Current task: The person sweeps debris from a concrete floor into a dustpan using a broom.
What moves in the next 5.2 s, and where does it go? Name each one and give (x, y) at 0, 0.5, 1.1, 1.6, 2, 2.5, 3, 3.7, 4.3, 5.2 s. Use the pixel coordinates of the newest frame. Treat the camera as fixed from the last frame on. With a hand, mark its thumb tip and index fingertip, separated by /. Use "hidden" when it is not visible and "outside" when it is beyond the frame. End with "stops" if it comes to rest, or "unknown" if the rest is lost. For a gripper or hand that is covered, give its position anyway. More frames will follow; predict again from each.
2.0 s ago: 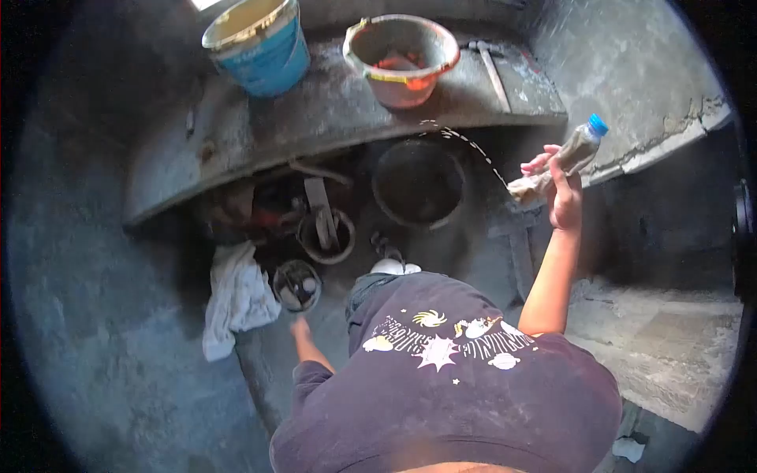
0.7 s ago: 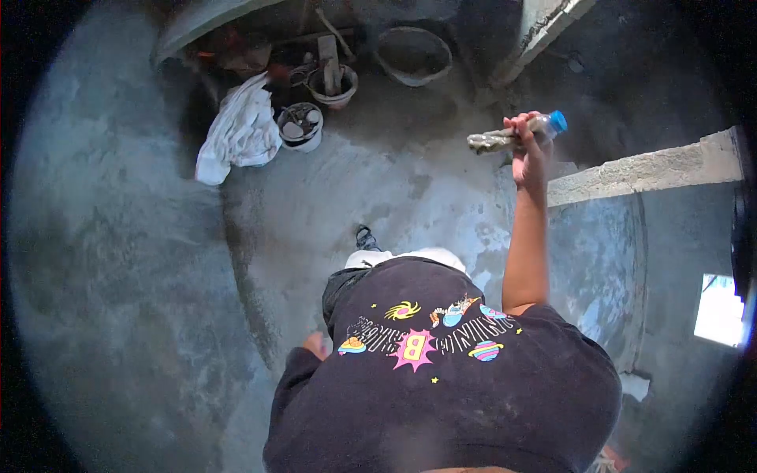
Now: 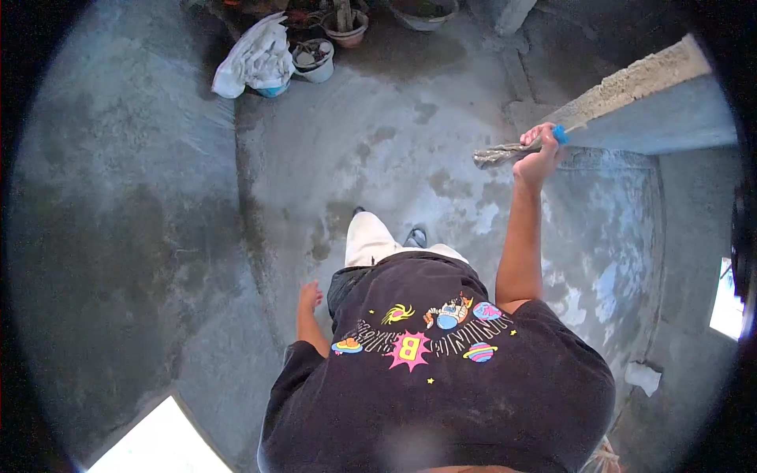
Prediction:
crumpled clear plastic bottle: (517, 150) (473, 225) (353, 292) (436, 318) (487, 346) (437, 386) (400, 412) (404, 457) outside outside
blue bottle cap: (558, 135) (505, 199) (359, 252) (424, 307) (481, 337) (408, 369) (383, 406) (383, 451) outside outside
left hand: (317, 279)/(320, 287) (317, 307)/(316, 308) (304, 319)/(304, 311) (333, 406)/(331, 406) (335, 397)/(338, 401) (360, 424)/(359, 424) (333, 438)/(337, 438) (360, 447)/(362, 445) (386, 469)/(388, 469) outside
right hand: (545, 131)/(543, 132) (489, 199)/(488, 198) (348, 258)/(351, 264) (416, 319)/(435, 307) (474, 346)/(489, 340) (417, 381)/(418, 363) (395, 413)/(390, 402) (400, 457)/(390, 450) outside outside

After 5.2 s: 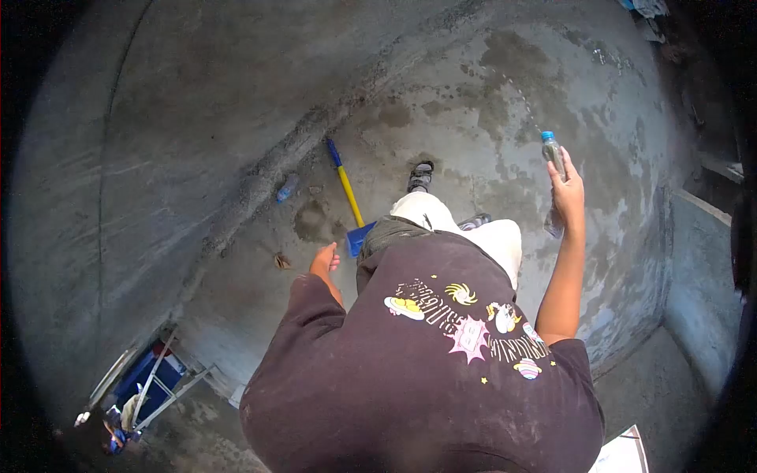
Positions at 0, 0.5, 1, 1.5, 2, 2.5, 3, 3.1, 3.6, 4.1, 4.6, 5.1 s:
crumpled clear plastic bottle: (556, 180) (514, 225) (525, 273) (455, 293) (484, 357) (443, 381) (415, 426) (407, 426) (376, 416) (348, 425) (344, 446) (361, 463)
blue bottle cap: (548, 136) (495, 188) (518, 239) (439, 270) (501, 333) (456, 364) (432, 422) (424, 422) (380, 405) (358, 419) (362, 445) (365, 463)
left hand: (334, 243)/(336, 250) (364, 259)/(366, 265) (357, 291)/(359, 295) (348, 298)/(347, 300) (312, 298)/(312, 299) (307, 289)/(307, 288) (306, 310)/(305, 310) (305, 316)/(304, 316) (283, 336)/(281, 337) (271, 339)/(271, 336) (251, 350)/(251, 350) (278, 390)/(276, 385)
right hand: (549, 166)/(559, 152) (506, 216)/(513, 196) (521, 264)/(529, 245) (449, 295)/(455, 273) (490, 348)/(502, 341) (447, 375)/(457, 371) (423, 425)/(427, 423) (415, 425)/(420, 424) (376, 414)/(386, 409) (351, 425)/(356, 421) (351, 444)/(355, 444) (358, 462)/(362, 465)

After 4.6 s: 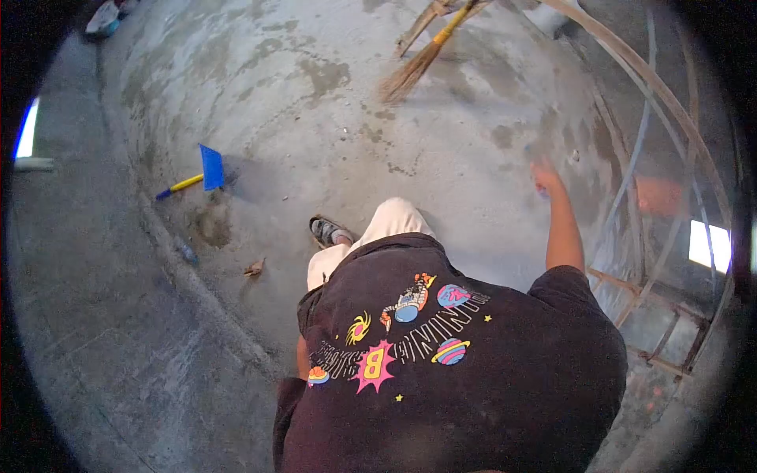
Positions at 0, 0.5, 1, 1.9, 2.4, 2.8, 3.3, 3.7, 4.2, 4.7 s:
crumpled clear plastic bottle: (542, 188) (600, 168) (533, 162) (476, 193) (342, 295) (291, 317) (216, 392) (216, 408) (230, 373) (329, 268)
blue bottle cap: (523, 139) (598, 158) (523, 151) (456, 173) hidden hidden hidden (210, 400) (228, 358) (343, 237)
left hand: (292, 330)/(299, 332) (362, 306)/(362, 308) (360, 320)/(362, 321) (372, 341)/(377, 343) (318, 297)/(333, 292) (285, 302)/(288, 301) (215, 388)/(217, 395) (219, 409)/(221, 415) (242, 381)/(237, 383) (335, 286)/(322, 275)
right hand: (529, 167)/(535, 163) (597, 174)/(604, 169) (536, 171)/(537, 158) (477, 181)/(474, 195) (333, 290)/(336, 295) (340, 291)/(336, 281) (468, 259)/(466, 261) (438, 239)/(434, 241) (419, 222)/(417, 221) (332, 229)/(336, 229)

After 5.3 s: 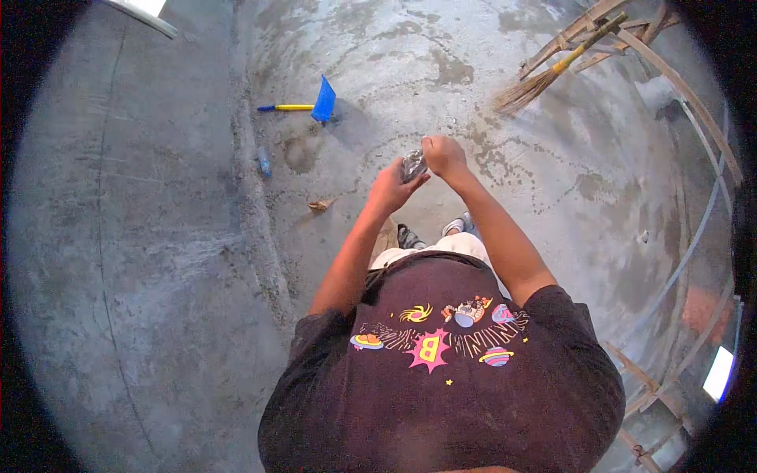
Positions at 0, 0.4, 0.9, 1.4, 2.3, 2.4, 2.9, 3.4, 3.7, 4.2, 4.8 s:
crumpled clear plastic bottle: (412, 167) (402, 162) (396, 125) (393, 125) (309, 43) (282, 59) (180, 242) (209, 330) (219, 353) (255, 356) (303, 399)
left hand: (425, 180)/(406, 169) (418, 170)/(409, 166) (413, 135)/(404, 125) (410, 130)/(401, 132) (328, 50)/(308, 55) (297, 67)/(279, 69) (191, 239)/(183, 247) (215, 330)/(212, 340) (228, 352)/(226, 364) (267, 354)/(260, 364) (309, 400)/(302, 407)
right hand: (424, 138)/(431, 150) (412, 128)/(419, 139) (412, 94)/(409, 96) (464, 88)/(456, 73) (554, 276)/(548, 280) (549, 278)/(541, 285) (545, 229)/(540, 239) (532, 204)/(534, 210) (548, 218)/(547, 221) (582, 291)/(580, 293) (568, 336)/(563, 338)

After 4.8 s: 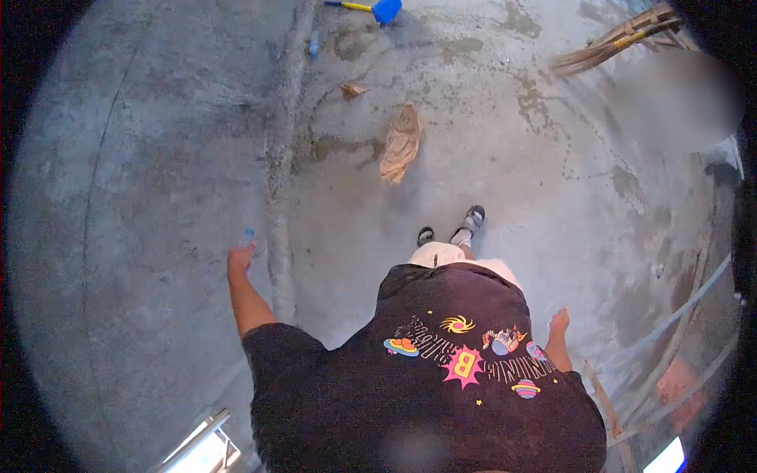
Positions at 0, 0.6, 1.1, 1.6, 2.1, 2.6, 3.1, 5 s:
crumpled clear plastic bottle: (248, 242) (310, 250) (466, 180) (438, 169) (494, 167) (474, 155) (412, 98) hidden
blue bottle cap: hidden hidden hidden hidden (541, 168) (508, 139) (445, 94) hidden
left hand: (254, 244)/(243, 252) (315, 249)/(311, 250) (467, 186)/(459, 188) (435, 176)/(430, 165) (496, 183)/(488, 163) (477, 165)/(480, 162) (407, 111)/(408, 94) (303, 199)/(307, 210)
right hand: (563, 306)/(556, 309) (560, 281)/(553, 288) (560, 299)/(551, 305) (564, 287)/(557, 291) (543, 175)/(541, 164) (514, 140)/(506, 130) (447, 92)/(444, 93) (387, 93)/(392, 92)

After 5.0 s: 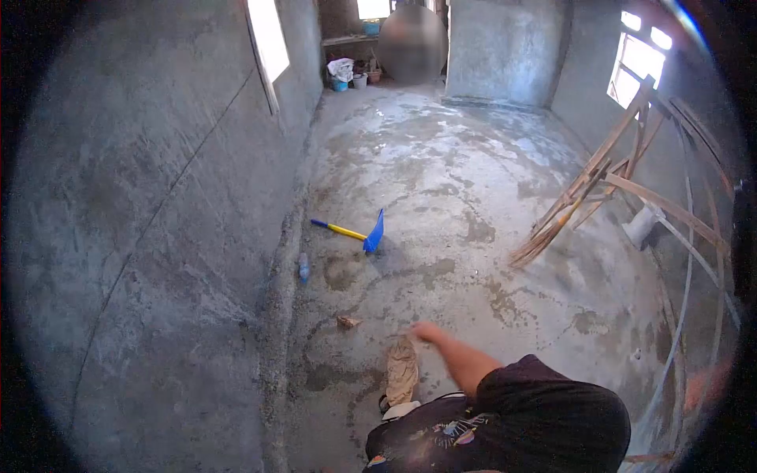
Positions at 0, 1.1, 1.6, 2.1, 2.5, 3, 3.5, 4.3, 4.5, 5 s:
large brown paper piece: (401, 370) (401, 370) (401, 370) (404, 367) (423, 346) (429, 329) (386, 302) (402, 253) (409, 255) (406, 267)
small crumpled brown paper scrap: (348, 322) (348, 322) (348, 322) (348, 322) (348, 322) (351, 319) (357, 302) (422, 276) (428, 277) (429, 281)
left hand: (340, 435)/(344, 444) (332, 375)/(328, 378) outside outside (333, 383)/(327, 387) (346, 317)/(347, 313) (354, 302)/(353, 301) (332, 265)/(328, 265) (311, 268)/(302, 269) (313, 272)/(303, 275)
right hand: (413, 340)/(415, 337) (489, 407)/(489, 408) (421, 393)/(423, 391) (415, 381)/(415, 386) (444, 349)/(439, 353) (436, 353)/(434, 357) (399, 314)/(407, 319) (413, 267)/(416, 269) (421, 268)/(425, 272) (422, 275)/(425, 281)

